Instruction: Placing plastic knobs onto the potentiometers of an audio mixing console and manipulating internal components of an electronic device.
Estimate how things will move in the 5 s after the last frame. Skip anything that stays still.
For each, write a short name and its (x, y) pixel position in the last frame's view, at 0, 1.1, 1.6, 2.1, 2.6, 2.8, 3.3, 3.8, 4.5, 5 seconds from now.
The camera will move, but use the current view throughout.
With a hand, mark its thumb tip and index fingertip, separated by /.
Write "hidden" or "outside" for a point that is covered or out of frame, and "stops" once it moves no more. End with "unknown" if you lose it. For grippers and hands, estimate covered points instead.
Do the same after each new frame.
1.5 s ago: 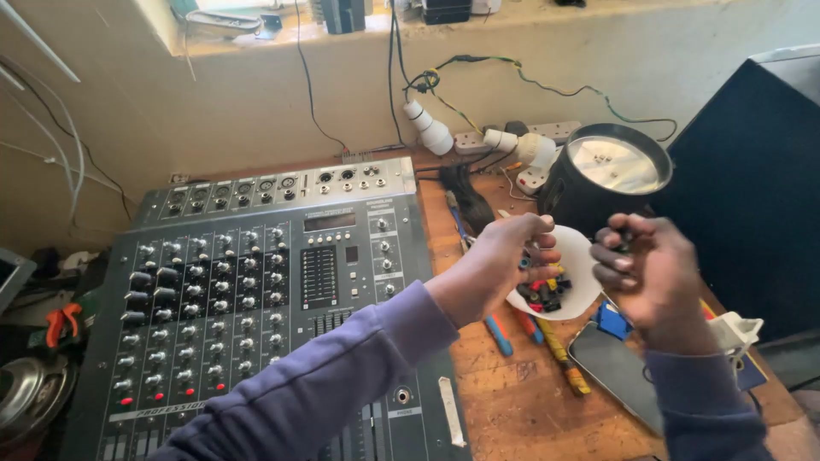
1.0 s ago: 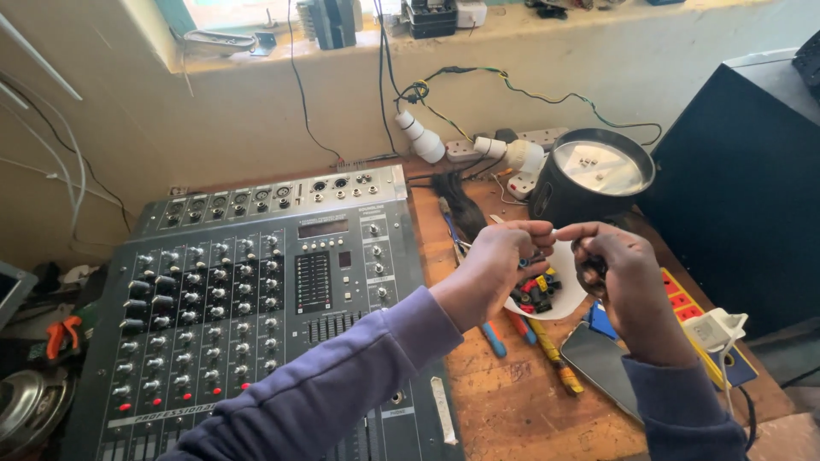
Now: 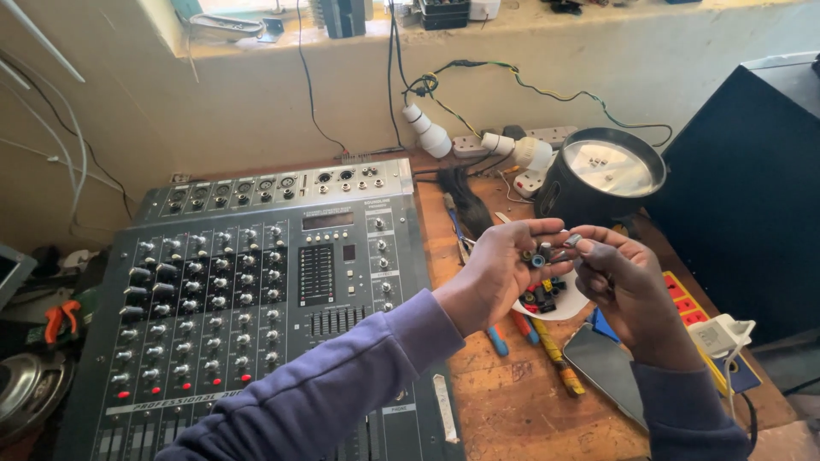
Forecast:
dark plastic knob: (573, 241) (504, 192) (180, 249) (119, 318) (134, 321) (132, 325) (136, 327) hidden hidden hidden
dark plastic knob: hidden hidden hidden hidden hidden hidden hidden (152, 287) (145, 275) (167, 281)
left hand: (530, 243)/(563, 226) (479, 181)/(513, 202) (180, 238)/(194, 226) (77, 282)/(81, 269) (87, 278)/(97, 267) (94, 281)/(99, 270) (109, 319)/(94, 309) (146, 313)/(127, 286) (112, 295)/(103, 279) (98, 299)/(102, 289)
right hand: (582, 247)/(574, 238) (514, 190)/(506, 183) (171, 259)/(160, 232) (114, 317)/(103, 316) (133, 326)/(129, 325) (136, 331)/(128, 327) (184, 247)/(153, 240) (150, 297)/(132, 255) (154, 283)/(138, 267) (169, 278)/(154, 270)

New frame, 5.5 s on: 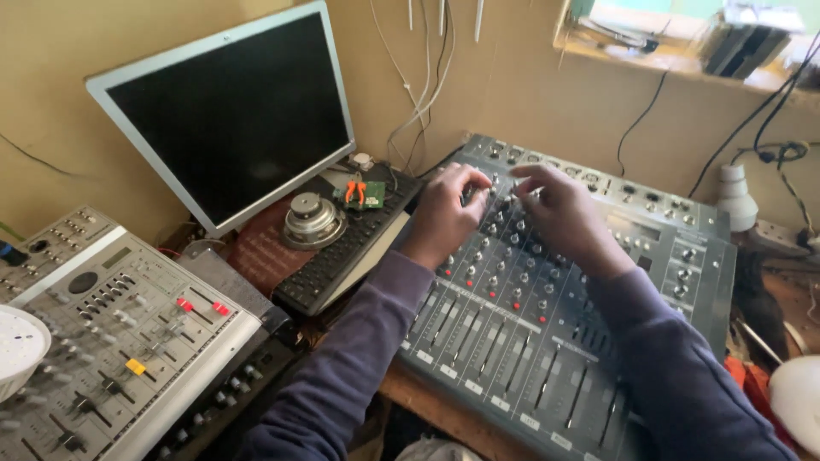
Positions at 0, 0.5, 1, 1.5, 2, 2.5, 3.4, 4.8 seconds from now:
dark plastic knob: hidden hidden (530, 190) (507, 195) (500, 212) (500, 226) hidden hidden
left hand: (483, 192)/(488, 186) (550, 218)/(547, 190) (536, 205)/(531, 175) (517, 200)/(504, 189) (462, 197)/(461, 181) (468, 195)/(465, 182) (561, 236)/(553, 226) (474, 190)/(477, 195)
right hand: (522, 198)/(512, 170) (551, 203)/(553, 148) (549, 187)/(531, 173) (504, 199)/(509, 180) (500, 207)/(497, 199) (503, 219)/(501, 215) (554, 176)/(548, 155) (493, 234)/(488, 225)

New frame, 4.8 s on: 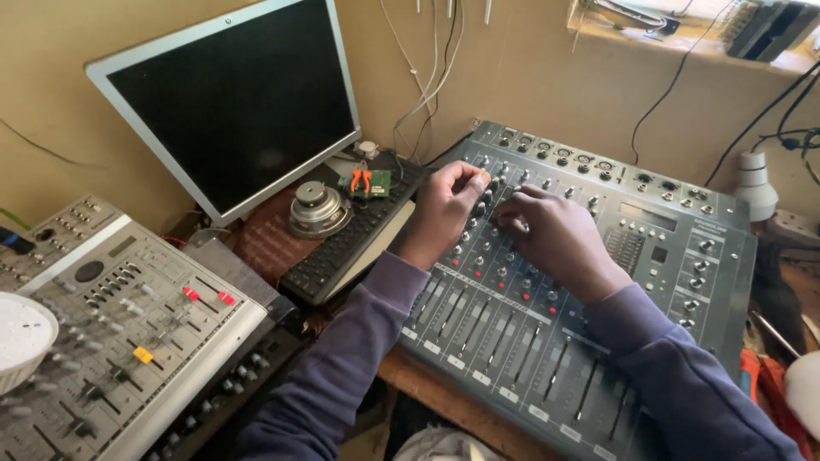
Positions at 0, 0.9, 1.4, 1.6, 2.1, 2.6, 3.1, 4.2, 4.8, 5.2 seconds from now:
dark plastic knob: hidden hidden (564, 195) (550, 184) (529, 212) (525, 215) stops
left hand: (485, 177)/(488, 182) (585, 211)/(578, 205) (568, 204)/(570, 189) (550, 198)/(555, 179) (521, 190)/(524, 177) (539, 192)/(544, 181) (807, 378)/outside outside outside outside
right hand: (504, 223)/(499, 214) (610, 177)/(600, 155) (585, 181)/(575, 159) (559, 183)/(556, 172) (538, 213)/(529, 208) (543, 219)/(538, 213) outside outside outside outside

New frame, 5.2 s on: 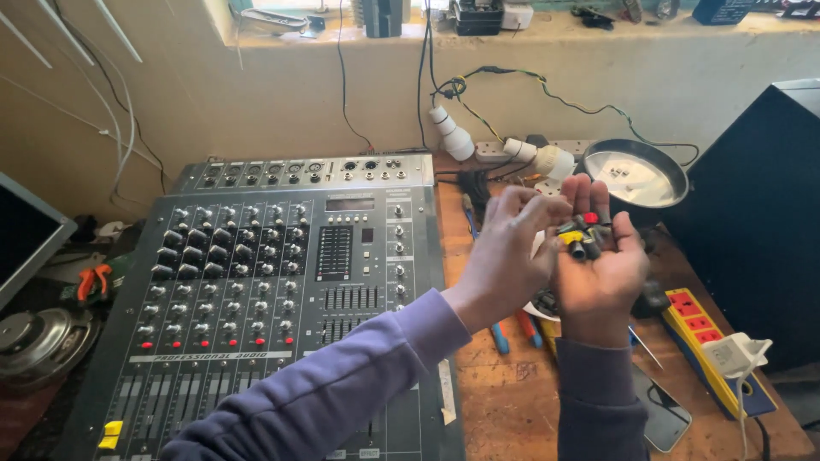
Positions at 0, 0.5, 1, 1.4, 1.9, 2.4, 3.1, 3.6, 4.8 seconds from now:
white plastic bowl of knobs: (546, 295) (546, 295) (546, 295) (546, 295) (546, 295) (560, 268) (561, 271) (561, 277) (564, 281)
handful of black, red and yellow knobs: (583, 237) (590, 247) (684, 235) (663, 209) (639, 181) stops
left hand: (554, 237)/(567, 208) (563, 243)/(559, 212) (532, 266)/(526, 240) (526, 254)/(529, 238) (523, 254)/(530, 239) (516, 254)/(521, 238) (516, 258)/(521, 240) (514, 258)/(525, 243) (536, 294)/(534, 245)
right hand: (622, 214)/(598, 186) (625, 224)/(608, 197) (713, 196)/(699, 192) (694, 132)/(681, 124) (637, 144)/(642, 140) (524, 275)/(520, 264) (517, 287)/(520, 277) (574, 231)/(566, 224) (650, 224)/(631, 235)

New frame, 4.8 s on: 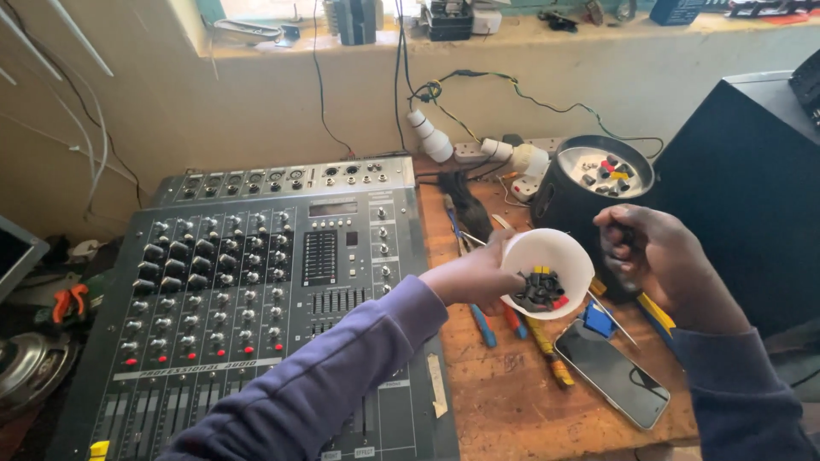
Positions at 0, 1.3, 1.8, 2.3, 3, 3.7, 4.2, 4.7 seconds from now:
white plastic bowl of knobs: (545, 273) (523, 262) (532, 259) (532, 259) (535, 261) (531, 258) stops
left hand: (516, 285)/(513, 239) (498, 264)/(488, 231) (494, 258)/(503, 233) (494, 260)/(496, 236) (498, 262)/(495, 237) (487, 237)/(493, 234) (499, 252)/(495, 242) (502, 251)/(490, 240)
right hand: (619, 213)/(602, 224) (554, 255)/(534, 255) (511, 276)/(518, 254) (502, 283)/(510, 269) (507, 279)/(515, 267) (494, 281)/(501, 255) (523, 252)/(515, 238) (539, 252)/(512, 249)

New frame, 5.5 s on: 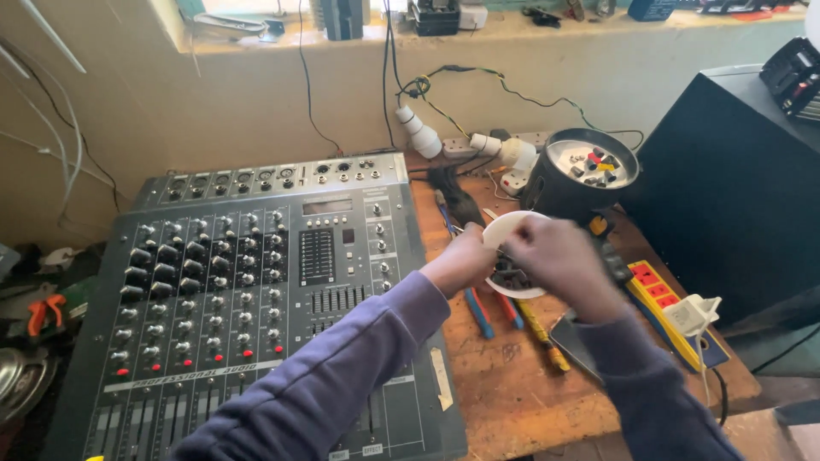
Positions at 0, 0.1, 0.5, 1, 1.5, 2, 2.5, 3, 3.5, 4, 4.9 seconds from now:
white plastic bowl of knobs: (520, 254) (522, 254) (528, 256) (529, 243) (527, 258) (529, 256) (527, 260) (533, 261) (542, 260) (539, 263) (511, 271)
handful of dark knobs: hidden (537, 234) (611, 232) hidden hidden hidden hidden (607, 242) hidden hidden (476, 213)
left hand: (490, 255)/(483, 234) (491, 257)/(481, 238) (494, 251)/(477, 229) (493, 247)/(495, 243) (490, 234)/(489, 235) (497, 260)/(493, 231) (497, 260)/(493, 239) (497, 264)/(495, 245) (504, 263)/(500, 232) (504, 259)/(501, 229) (436, 211)/(465, 182)
right hand: (508, 238)/(513, 241) (540, 222)/(533, 224) (620, 184)/(621, 218) (566, 222)/(547, 227) (536, 243)/(530, 247) (525, 283)/(521, 267) (527, 242)/(522, 241) (591, 208)/(578, 219) (528, 284)/(540, 282) (543, 293)/(540, 287) (475, 215)/(472, 215)

